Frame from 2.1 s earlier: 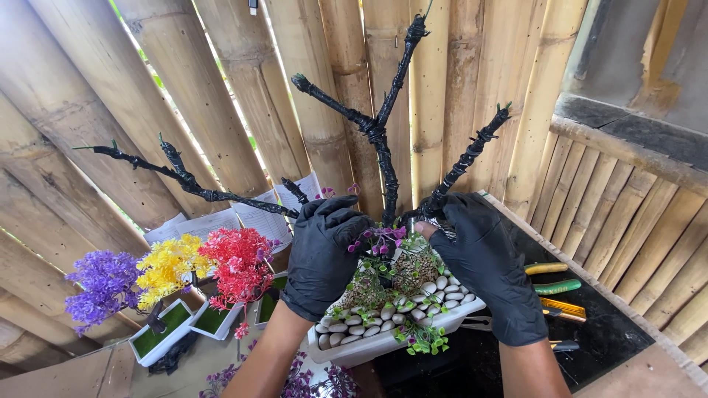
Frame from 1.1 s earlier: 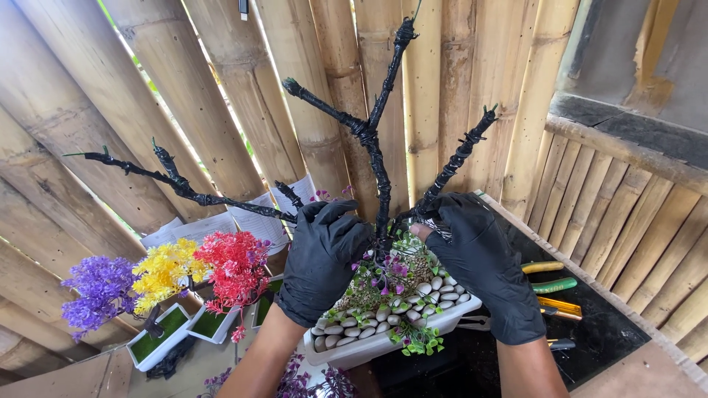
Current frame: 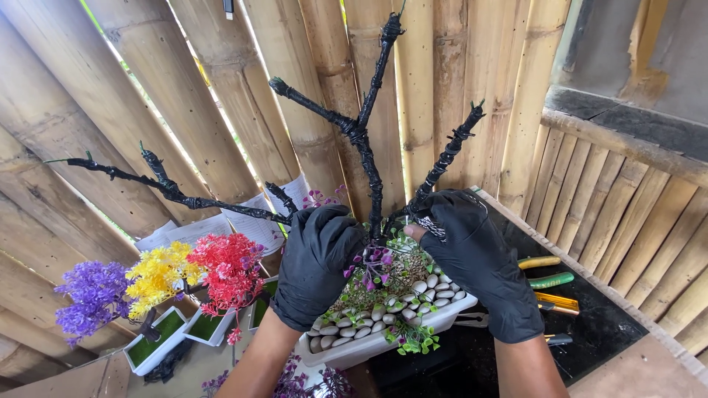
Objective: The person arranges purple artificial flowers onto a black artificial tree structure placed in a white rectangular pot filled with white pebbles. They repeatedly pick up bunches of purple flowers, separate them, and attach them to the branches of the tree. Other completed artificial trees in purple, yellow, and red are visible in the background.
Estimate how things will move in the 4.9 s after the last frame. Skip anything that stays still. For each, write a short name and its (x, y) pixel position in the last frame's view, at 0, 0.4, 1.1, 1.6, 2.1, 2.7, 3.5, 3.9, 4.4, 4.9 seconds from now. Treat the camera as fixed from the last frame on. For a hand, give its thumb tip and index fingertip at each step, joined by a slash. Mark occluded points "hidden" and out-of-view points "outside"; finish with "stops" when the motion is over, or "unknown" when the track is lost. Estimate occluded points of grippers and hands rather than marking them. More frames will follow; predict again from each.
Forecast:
purple flower sprig: (372, 265) (391, 277) (387, 262) (367, 253) (394, 275) (411, 282) (386, 263) (340, 251) stops
left hand: (366, 256)/(365, 225) (364, 234)/(366, 229) (361, 227)/(356, 223) (360, 242)/(354, 233) (366, 228)/(360, 225) (375, 233)/(370, 236) (358, 224)/(354, 226) (330, 247)/(327, 227) (347, 277)/(340, 231) (322, 281)/(312, 262)
right hand: (406, 227)/(417, 216) (407, 228)/(415, 219) (403, 228)/(409, 216) (404, 226)/(414, 218) (403, 229)/(410, 214) (399, 230)/(402, 213) (403, 230)/(417, 223) (408, 236)/(421, 223) (407, 248)/(418, 225) (410, 233)/(418, 214)

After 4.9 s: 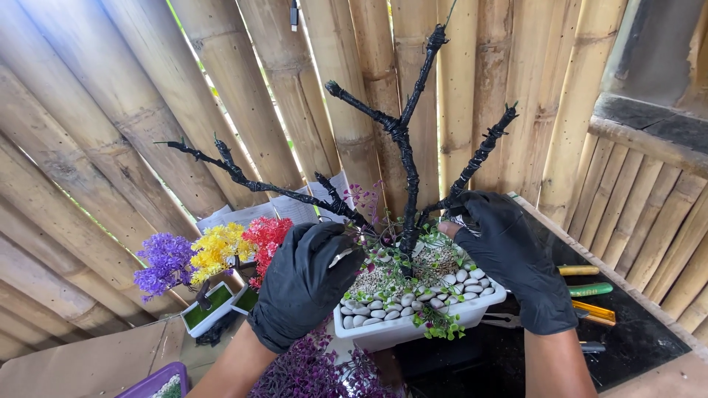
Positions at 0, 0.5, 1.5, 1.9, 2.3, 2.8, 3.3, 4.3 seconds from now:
purple flower sprig: hidden hidden hidden hidden hidden (323, 386) (361, 319) (511, 237)
left hand: (358, 258)/(350, 240) (337, 262)/(334, 241) (328, 397)/(330, 361) (326, 387)/(320, 381) (311, 385)/(312, 390) (309, 377)/(309, 384) outside/(320, 366) (403, 270)/(402, 265)
right hand: (441, 224)/(450, 208) (446, 226)/(452, 214) (483, 240)/(482, 213) outside/(352, 386) (336, 379)/(345, 386) (338, 377)/(324, 349) (350, 329)/(344, 320) (433, 260)/(428, 246)

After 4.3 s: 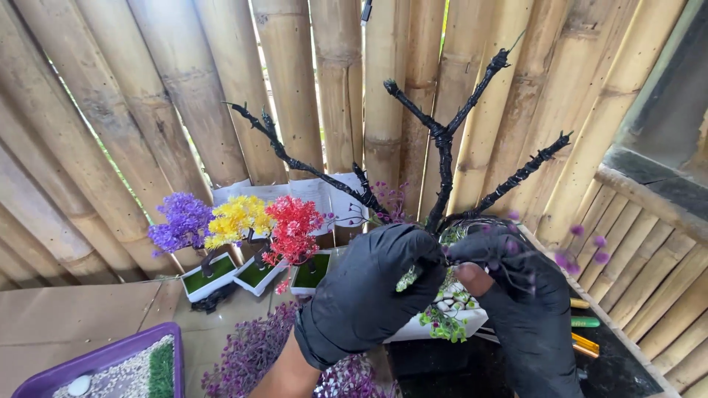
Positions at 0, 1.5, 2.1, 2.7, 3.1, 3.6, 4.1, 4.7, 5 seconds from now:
purple flower sprig: (542, 252) hidden hidden (697, 142) (471, 229) (441, 269) (370, 261) (339, 254) (350, 276)
left hand: (437, 264)/(438, 260) (311, 211)/(310, 207) (318, 215)/(317, 207) (321, 224)/(323, 216) (380, 268)/(375, 234) (394, 275)/(394, 257) (385, 261)/(382, 260) (383, 251)/(391, 243) (379, 252)/(386, 258)
right hand: (458, 263)/(455, 249) (423, 201)/(413, 209) (426, 192)/(419, 186) (658, 160)/(642, 157) (427, 259)/(433, 240) (399, 259)/(398, 251) (443, 250)/(449, 230) (450, 270)/(407, 255) (451, 271)/(414, 261)

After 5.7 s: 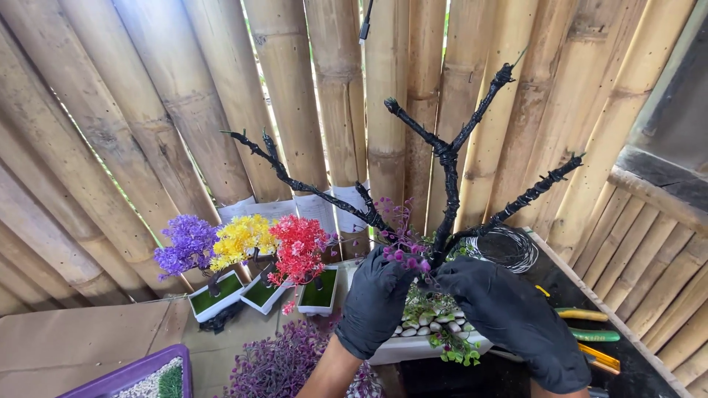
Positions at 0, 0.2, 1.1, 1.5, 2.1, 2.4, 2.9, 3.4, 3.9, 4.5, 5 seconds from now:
purple flower sprig: (407, 258) (411, 265) (392, 293) (388, 282) (401, 276) (401, 270) (402, 267) (401, 268) (402, 269) (404, 261) (404, 254)
left hand: (411, 265)/(424, 255) (417, 268)/(424, 263) (420, 282)/(418, 270) (410, 278)/(413, 271) (413, 269)/(423, 253) (415, 264)/(418, 252) (413, 265)/(416, 252) (413, 263)/(421, 251) (415, 265)/(420, 252) (421, 262)/(422, 255) (425, 256)/(417, 253)
right hand: (461, 298)/(440, 280) (463, 294)/(440, 274) (427, 276)/(428, 274) (432, 277)/(428, 268) (446, 295)/(435, 297) (447, 294)/(431, 292) (440, 294)/(436, 301) (440, 297)/(426, 295) (436, 292)/(435, 301) (467, 278)/(472, 282) (447, 257)/(447, 249)

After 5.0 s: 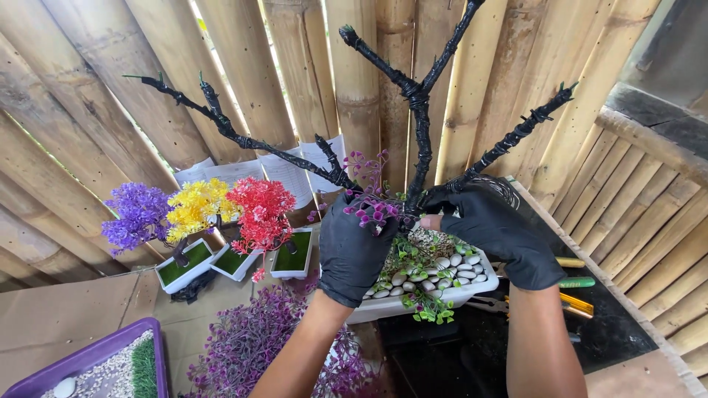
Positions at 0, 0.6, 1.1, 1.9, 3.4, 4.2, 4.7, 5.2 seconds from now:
purple flower sprig: (374, 211) (378, 215) (377, 215) (376, 212) (384, 217) (369, 217) (368, 228) (354, 231)
left hand: (397, 212)/(388, 209) (398, 209)/(380, 193) (401, 218)/(381, 193) (401, 205)/(375, 194) (407, 210)/(385, 183) (396, 220)/(381, 195) (371, 240)/(379, 216) (304, 284)/(310, 244)
right hand: (418, 213)/(420, 203) (408, 215)/(411, 212) (413, 216)/(410, 210) (411, 216)/(415, 216) (407, 208)/(403, 208) (415, 216)/(415, 213) (423, 216)/(421, 206) (452, 220)/(437, 200)

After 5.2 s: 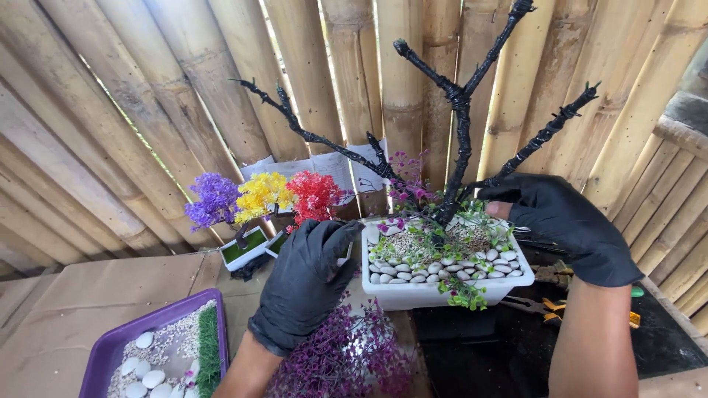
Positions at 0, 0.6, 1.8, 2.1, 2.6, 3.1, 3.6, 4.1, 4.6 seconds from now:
purple flower sprig: hidden hidden (381, 396) (392, 364) (434, 321) (415, 340) (422, 340) hidden hidden
left hand: (351, 256)/(358, 221) (332, 376)/(329, 327) outside/(397, 337) (393, 359)/(386, 375) (323, 332)/(335, 325) (313, 328)/(319, 325) (356, 341)/(348, 308) (334, 322)/(327, 306) (330, 319)/(322, 300)
right hand: (488, 209)/(475, 192) (467, 321)/(469, 315) (405, 390)/(390, 375) (415, 363)/(409, 362) (456, 332)/(455, 330) (430, 350)/(428, 334) (436, 357)/(436, 340) (385, 338)/(359, 320) (340, 329)/(326, 308)

